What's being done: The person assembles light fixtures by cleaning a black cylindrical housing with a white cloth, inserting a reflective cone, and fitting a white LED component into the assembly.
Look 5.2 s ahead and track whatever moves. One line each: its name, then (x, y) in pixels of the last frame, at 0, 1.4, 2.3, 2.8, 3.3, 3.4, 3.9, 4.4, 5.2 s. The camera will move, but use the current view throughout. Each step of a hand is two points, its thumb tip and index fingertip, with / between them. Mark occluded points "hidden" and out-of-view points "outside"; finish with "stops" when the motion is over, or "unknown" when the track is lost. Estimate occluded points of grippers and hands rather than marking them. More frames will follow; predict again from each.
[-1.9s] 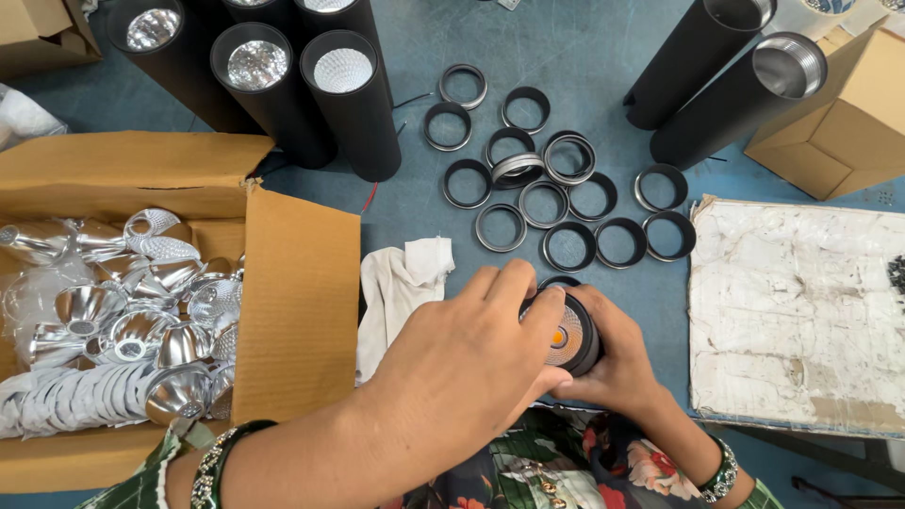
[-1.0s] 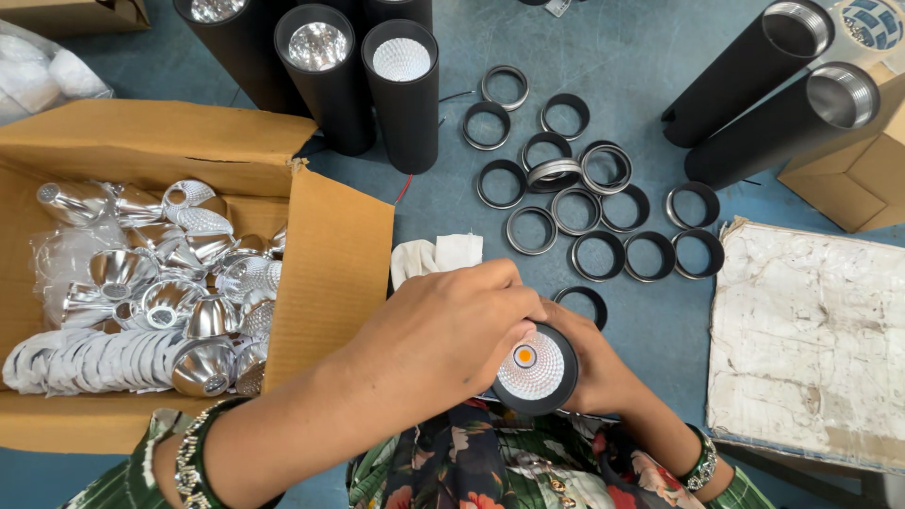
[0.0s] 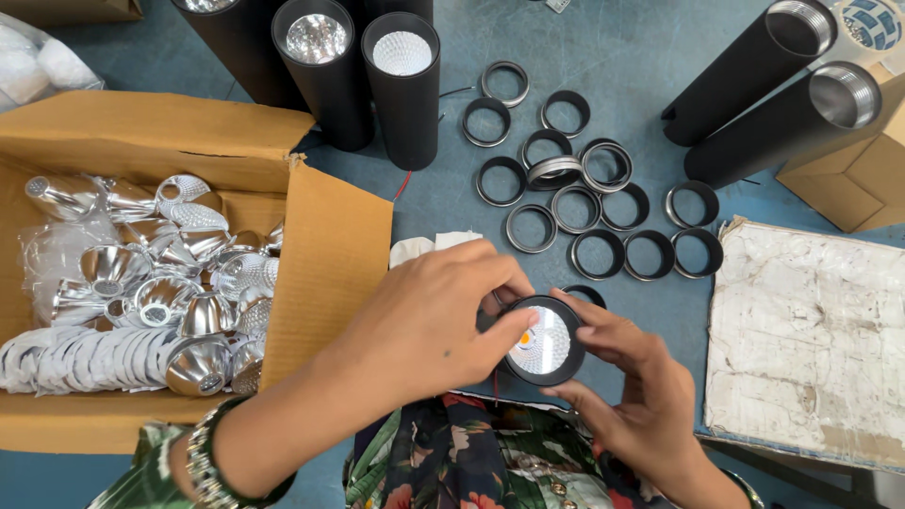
black cylindrical housing with reflector and black rim: (537, 338) (534, 346) (531, 351) (534, 347) (535, 358) (536, 359) (526, 322) stops
left hand: (531, 320)/(516, 305) (521, 319)/(522, 297) (516, 330)/(516, 309) (524, 319)/(520, 302) (533, 325)/(528, 316) (543, 320)/(533, 312) (526, 281)/(502, 285) (509, 289)/(502, 284) (512, 293)/(493, 292)
right hand: (548, 388)/(584, 338) (552, 391)/(568, 363) (550, 396)/(568, 366) (552, 393)/(571, 365) (540, 418)/(580, 362) (539, 411)/(573, 374) (549, 347)/(555, 332) (523, 360)/(550, 335) (523, 375)/(544, 351)

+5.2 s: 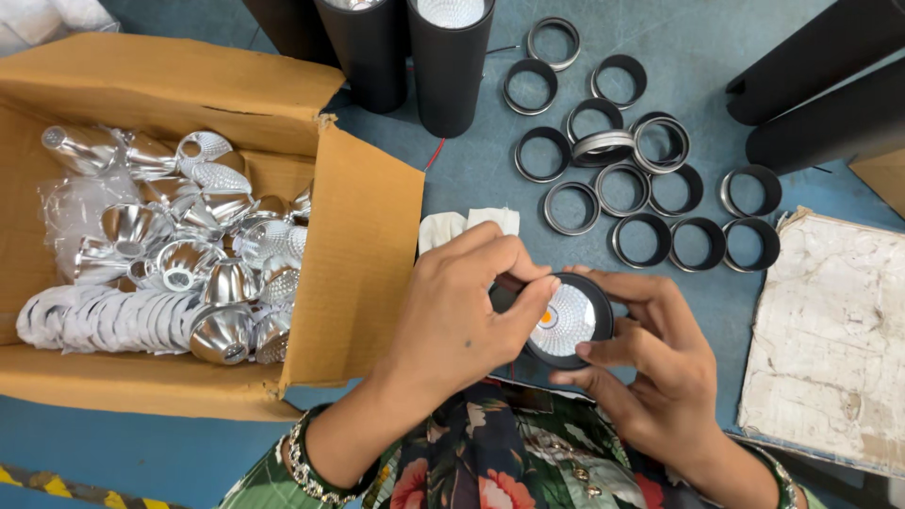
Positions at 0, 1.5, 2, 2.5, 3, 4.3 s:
black cylindrical housing with reflector and black rim: (560, 318) (587, 304) (587, 304) (587, 304) (587, 304) (552, 312)
left hand: (552, 283)/(530, 281) (397, 433)/(397, 350) (640, 351)/(616, 233) (630, 342)/(612, 240) (622, 342)/(608, 247) (550, 286)/(541, 263)
right hand: (555, 370)/(582, 348) (614, 408)/(659, 326) (582, 413)/(624, 332) (555, 441)/(595, 359) (547, 466)/(587, 382) (541, 371)/(604, 298)

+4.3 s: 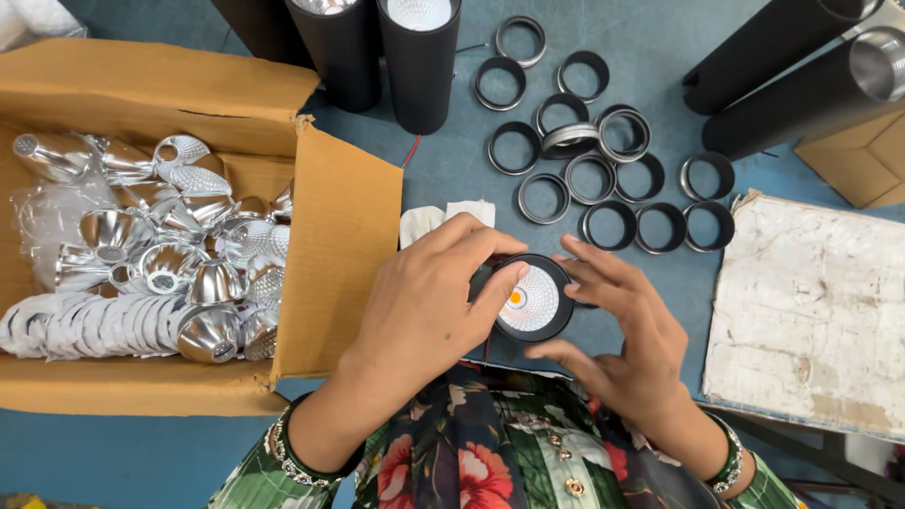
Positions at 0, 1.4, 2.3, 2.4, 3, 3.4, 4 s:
black cylindrical housing with reflector and black rim: (527, 297) (517, 284) (627, 10) outside outside outside outside
left hand: (524, 272)/(515, 251) (508, 250)/(492, 243) (485, 268)/(481, 254) (489, 265)/(485, 257) (495, 267)/(494, 264) (497, 272)/(495, 272) (474, 258)/(480, 259)
right hand: (519, 353)/(574, 281) (506, 335)/(536, 301) (608, 52)/outside outside outside outside outside

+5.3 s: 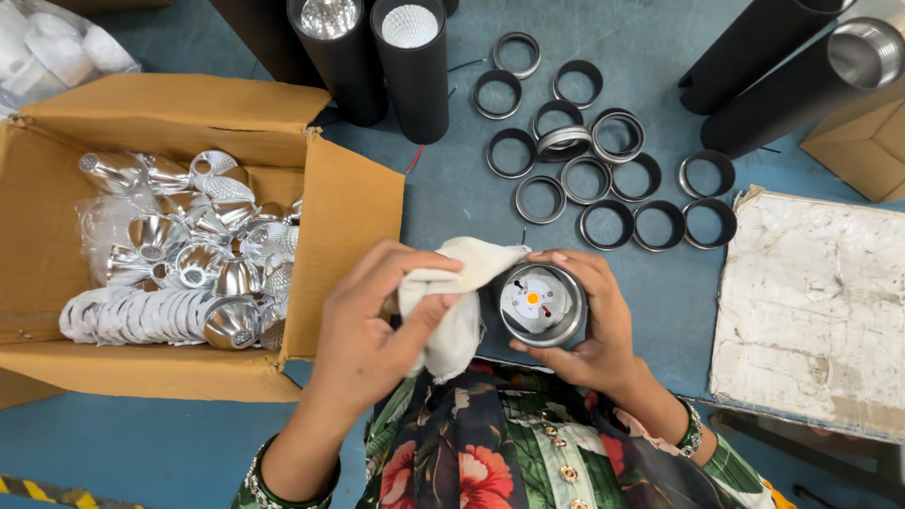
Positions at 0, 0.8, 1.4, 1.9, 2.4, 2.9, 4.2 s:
black cylindrical housing with silver threaded rim: (537, 303) (533, 301) (582, 282) (582, 282) (601, 292) (537, 291) (499, 301)
white cloth: (452, 300) (456, 258) (473, 320) (554, 302) (458, 246) (431, 251) (477, 286)
left hand: (453, 295)/(454, 264) (405, 299)/(438, 263) (478, 260)/(469, 235) (545, 313)/(559, 280) (538, 312)/(536, 296) (495, 380)/(500, 311) (463, 306)/(504, 253)
right hand: (512, 340)/(555, 258) (521, 336)/(566, 253) (523, 298)/(529, 284) (560, 329)/(610, 233) (531, 332)/(571, 253) (486, 338)/(514, 251) (482, 316)/(521, 235)

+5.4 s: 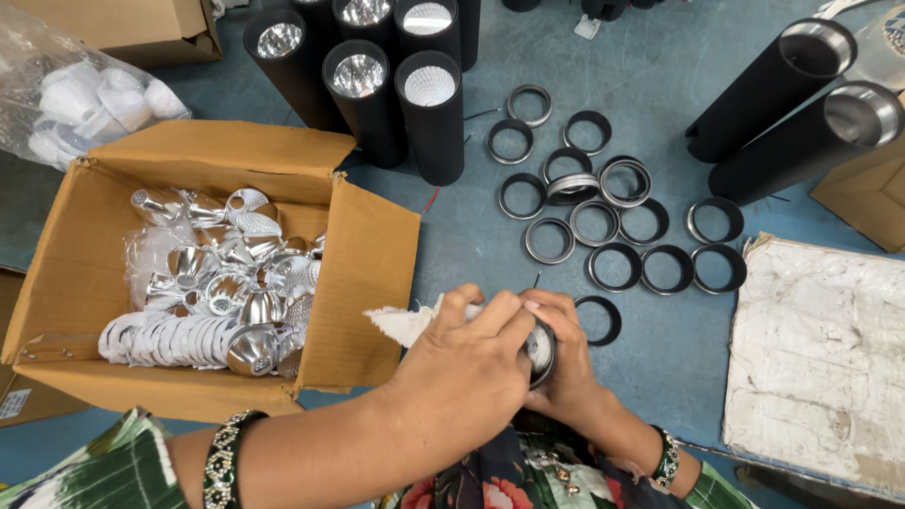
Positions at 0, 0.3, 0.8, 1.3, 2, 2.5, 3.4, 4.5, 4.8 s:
black cylindrical housing with silver threaded rim: (537, 351) (526, 362) (510, 355) (523, 345) (525, 351) (520, 356) (531, 359) (564, 341) (566, 340)
white cloth: (413, 322) (442, 279) (424, 266) (406, 301) (401, 314) (396, 325) (385, 176) (437, 271) (430, 291)
left hand: (507, 380)/(511, 355) (488, 386)/(490, 371) (468, 377)/(471, 358) (485, 371)/(489, 349) (488, 385)/(497, 361) (483, 395)/(481, 370) (451, 348)/(463, 334) (517, 363)/(517, 347) (533, 357)/(540, 337)
right hand: (490, 375)/(533, 307) (482, 383)/(525, 308) (486, 377)/(524, 303) (482, 383)/(527, 304) (480, 388)/(521, 311) (481, 384)/(516, 314) (499, 392)/(538, 313) (525, 381)/(564, 298) (518, 380)/(555, 298)

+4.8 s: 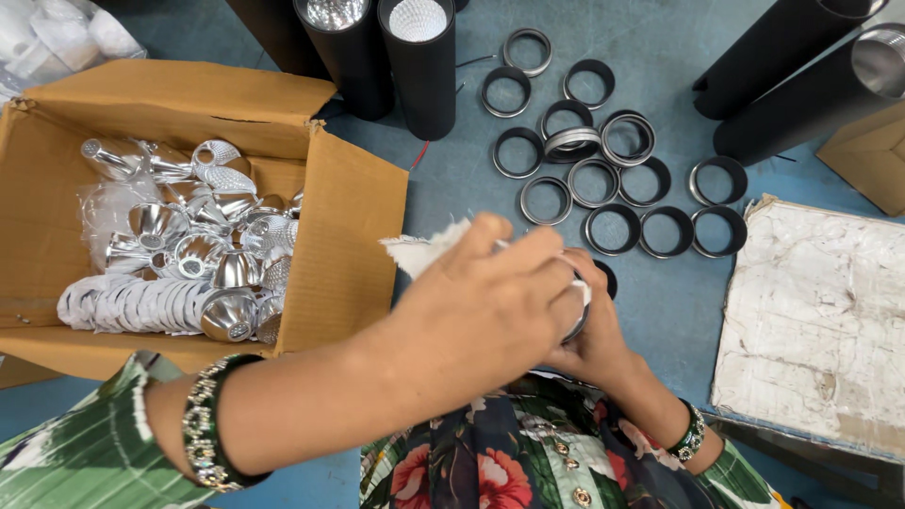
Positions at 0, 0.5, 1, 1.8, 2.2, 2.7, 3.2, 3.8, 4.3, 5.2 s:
black cylindrical housing with silver threaded rim: (573, 304) (560, 301) (548, 301) (574, 285) (557, 277) (548, 296) stops
white cloth: (427, 250) (440, 246) (449, 158) (429, 212) stops
silver reflector cone: hidden hidden hidden hidden hidden (241, 203) (552, 295) (547, 295) (547, 300) (544, 306)
left hand: (544, 323)/(552, 302) (518, 331)/(514, 309) (445, 220)/(463, 162) (106, 196)/(107, 178) (236, 204)/(237, 200) (263, 217)/(230, 189) (533, 338)/(547, 291) (519, 364)/(519, 311) (513, 363)/(523, 315) (499, 353)/(525, 327)
right hand: (518, 343)/(561, 259) (512, 339)/(553, 256) (514, 343)/(562, 253) (649, 281)/(644, 288) (627, 281)/(649, 270) (593, 312)/(611, 275) (585, 334)/(600, 299) (575, 329)/(570, 305) (576, 333)/(576, 304) (570, 357)/(580, 338)

